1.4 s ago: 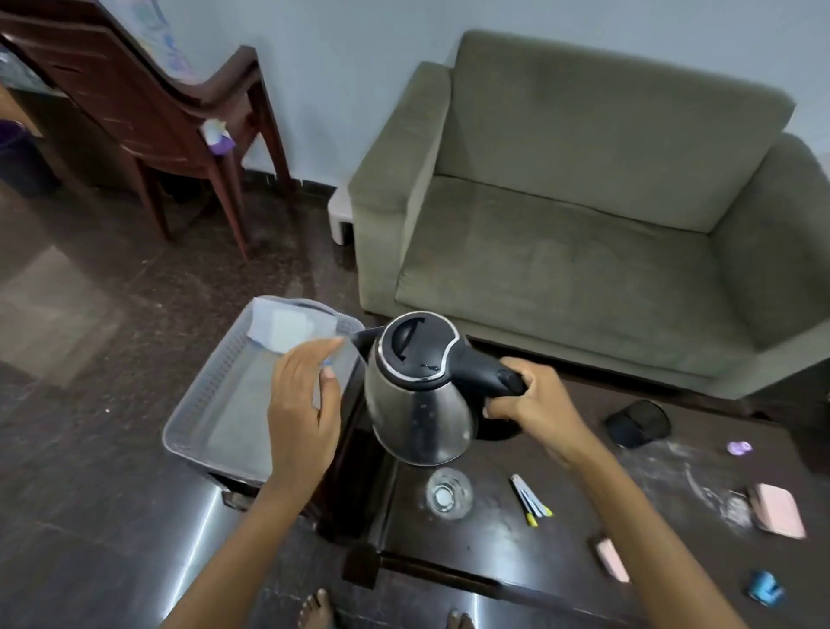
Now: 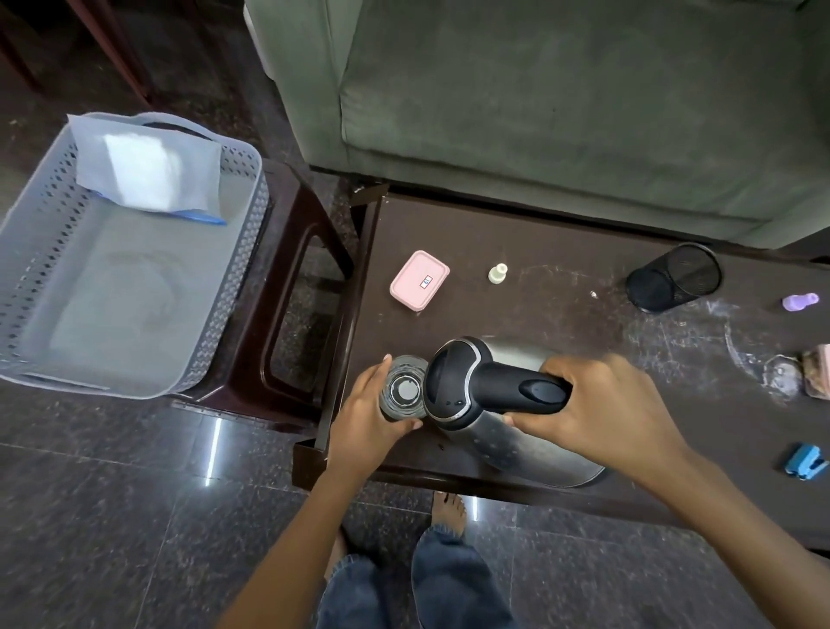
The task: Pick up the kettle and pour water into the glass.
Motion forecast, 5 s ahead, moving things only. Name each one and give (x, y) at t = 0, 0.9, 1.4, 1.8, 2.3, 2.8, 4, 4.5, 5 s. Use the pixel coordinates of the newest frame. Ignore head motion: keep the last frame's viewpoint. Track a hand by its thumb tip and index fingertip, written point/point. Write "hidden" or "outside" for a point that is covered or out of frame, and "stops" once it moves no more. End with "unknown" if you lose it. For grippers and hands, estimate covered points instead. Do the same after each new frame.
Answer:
steel kettle with black handle: (508, 412) (517, 415) (528, 416) (536, 416) (545, 420) (546, 421) (556, 432) stops
right hand: (508, 415)/(552, 409) (500, 410)/(570, 405) (507, 410)/(569, 402) (515, 414)/(583, 407) (523, 414)/(591, 408) (525, 412)/(591, 407) (541, 418)/(608, 414) (536, 419)/(601, 415) (537, 420)/(602, 411)

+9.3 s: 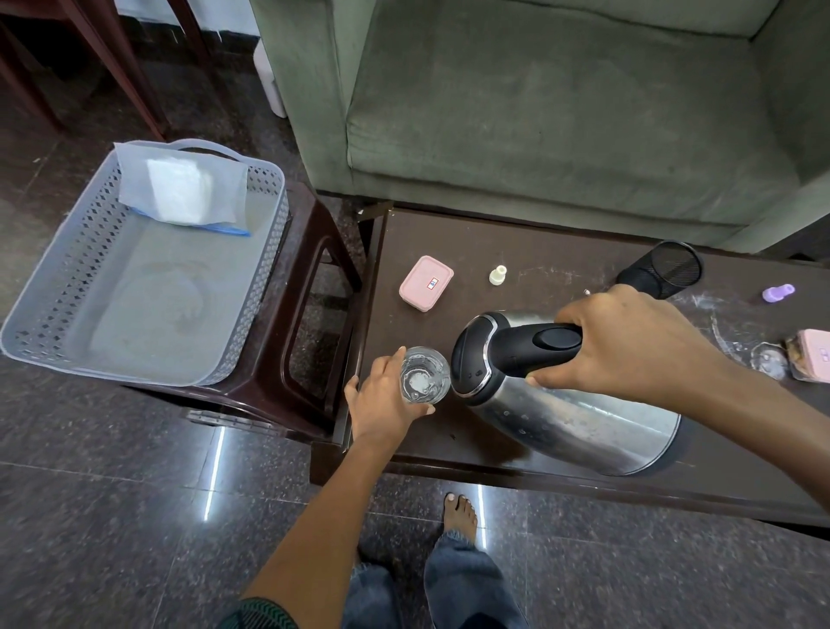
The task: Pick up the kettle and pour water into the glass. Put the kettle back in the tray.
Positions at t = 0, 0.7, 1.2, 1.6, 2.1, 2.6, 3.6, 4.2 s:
steel kettle with black handle: (554, 392) (553, 391) (545, 398) (540, 393) (537, 364) (311, 319) (169, 310) (175, 317)
left hand: (433, 403)/(400, 344) (434, 403)/(401, 344) (435, 404)/(401, 343) (428, 363)/(411, 344) (445, 265)/(453, 260) (48, 174)/(64, 176) outside (42, 141)/(71, 133)
right hand: (530, 375)/(590, 359) (526, 371)/(587, 357) (576, 393)/(636, 386) (625, 405)/(698, 408) (700, 381)/(743, 343) (172, 231)/(244, 199) (101, 281)/(126, 253) (172, 143)/(175, 143)

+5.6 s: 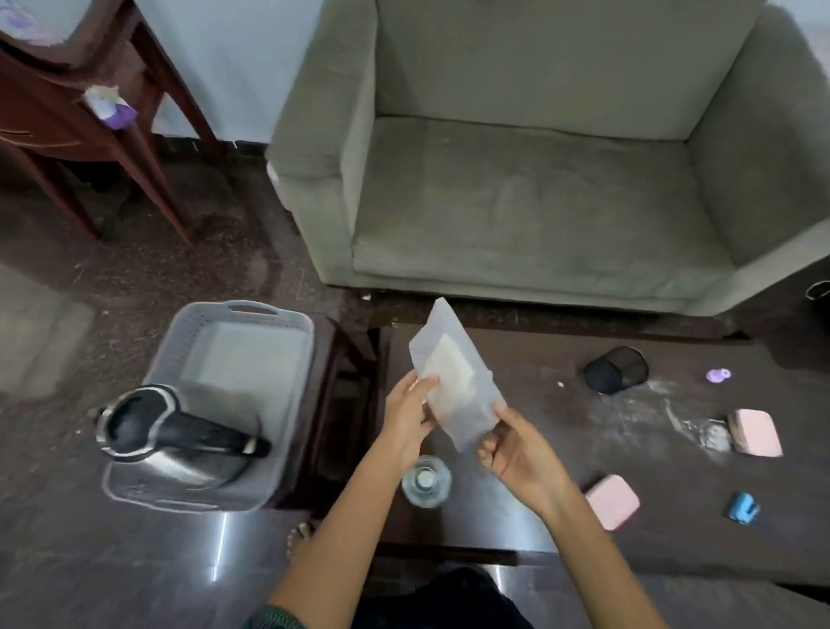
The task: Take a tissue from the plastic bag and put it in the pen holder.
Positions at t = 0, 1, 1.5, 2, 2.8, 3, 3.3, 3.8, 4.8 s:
clear zip bag with blue seal: (455, 375) (500, 431) (506, 420) (522, 425) (524, 430) (522, 431) (528, 433) (502, 435) (481, 425)
white tissue: hidden hidden hidden hidden hidden hidden (507, 418) (500, 419) (564, 419)
left hand: (438, 379)/(439, 369) (477, 419)/(468, 394) (473, 413)/(464, 394) (555, 430)/(536, 412) (510, 416)/(510, 419) (508, 417)/(506, 422) (477, 401)/(472, 390) (459, 422)/(442, 397) (546, 398)/(553, 397)
right hand: (490, 401)/(483, 409) (555, 431)/(562, 423) (563, 409)/(567, 409) (537, 404)/(526, 407) (508, 413)/(511, 417) (506, 414)/(513, 416) (516, 413)/(509, 414) (512, 403)/(502, 401) (567, 421)/(565, 407)

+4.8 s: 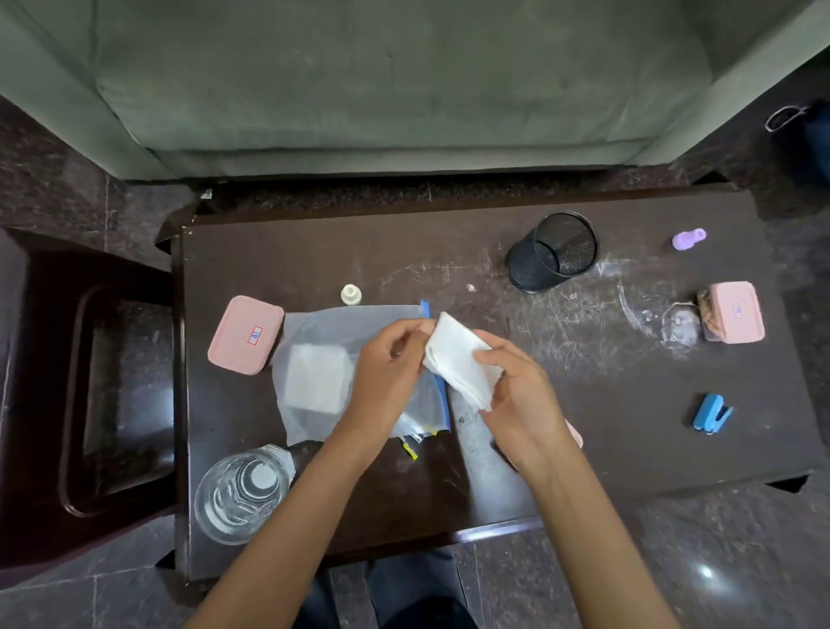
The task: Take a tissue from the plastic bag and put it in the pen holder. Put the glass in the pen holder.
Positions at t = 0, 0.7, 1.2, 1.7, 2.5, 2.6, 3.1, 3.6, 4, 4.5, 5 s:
clear zip bag with blue seal: (359, 372) (359, 372) (359, 372) (359, 372) (359, 372) (359, 372) (359, 372) (359, 372) (359, 372) (334, 364) (318, 364)
white tissue: (462, 359) (442, 366) (434, 362) (435, 364) (442, 381) (449, 367) (625, 228) (580, 237) stops
left hand: (428, 328)/(442, 322) (420, 347)/(431, 333) (399, 338)/(394, 333) (401, 347)/(418, 343) (427, 375)/(435, 355) (409, 369)/(422, 360) (414, 348)/(436, 332) (421, 342)/(444, 330) (370, 351)/(395, 334) (309, 407)/(311, 357) (265, 567)/(276, 442)
right hand: (469, 360)/(463, 337) (451, 364)/(442, 351) (456, 349)/(448, 355) (455, 348)/(452, 349) (483, 342)/(473, 332) (497, 339)/(488, 332) (696, 233)/(686, 211) (616, 235)/(615, 216) (535, 325)/(524, 310) (378, 391)/(395, 335) (372, 395)/(400, 342)

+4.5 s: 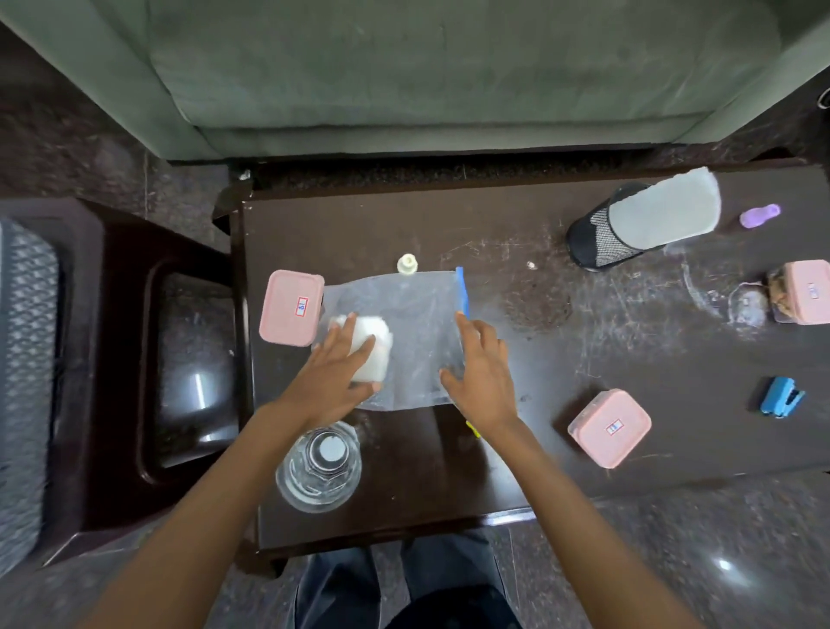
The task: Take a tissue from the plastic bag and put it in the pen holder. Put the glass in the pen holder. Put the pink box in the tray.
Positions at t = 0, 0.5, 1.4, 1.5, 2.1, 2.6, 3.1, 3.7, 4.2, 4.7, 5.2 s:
clear drinking glass: (319, 466) (325, 470) (554, 349) (564, 327) (580, 296) stops
white tissue: (665, 210) (665, 210) (665, 210) (668, 210) (683, 260) (683, 273) stops
black mesh pen holder: (613, 230) (613, 230) (621, 229) (620, 229) (637, 274) (640, 287) (643, 284) (634, 285) stops
pink lidded box: (292, 307) (292, 307) (292, 307) (292, 307) (292, 307) (292, 307) (292, 307) (292, 307) (280, 308) (280, 308) (401, 351)
bunch of white pens with yellow caps: (472, 427) (472, 427) (472, 427) (472, 427) (472, 427) (472, 427) (472, 427) (472, 427) (458, 400) (466, 403) (466, 403)
left hand: (374, 382)/(372, 333) (357, 531)/(355, 412) (564, 392)/(572, 296) (571, 369)/(577, 279) (591, 333)/(591, 245) (577, 336)/(555, 266) (584, 331)/(555, 264) (485, 346)/(505, 306) (271, 348)/(286, 265) (298, 353)/(281, 272) (414, 398)/(408, 307)
right hand: (443, 367)/(461, 311) (440, 370)/(470, 317) (617, 261)/(678, 235) (606, 255)/(662, 225) (617, 295)/(660, 263) (621, 315)/(662, 276) (617, 312)/(658, 274) (612, 382)/(612, 357) (445, 401)/(430, 379) (552, 455)/(575, 400) (577, 456)/(616, 386)

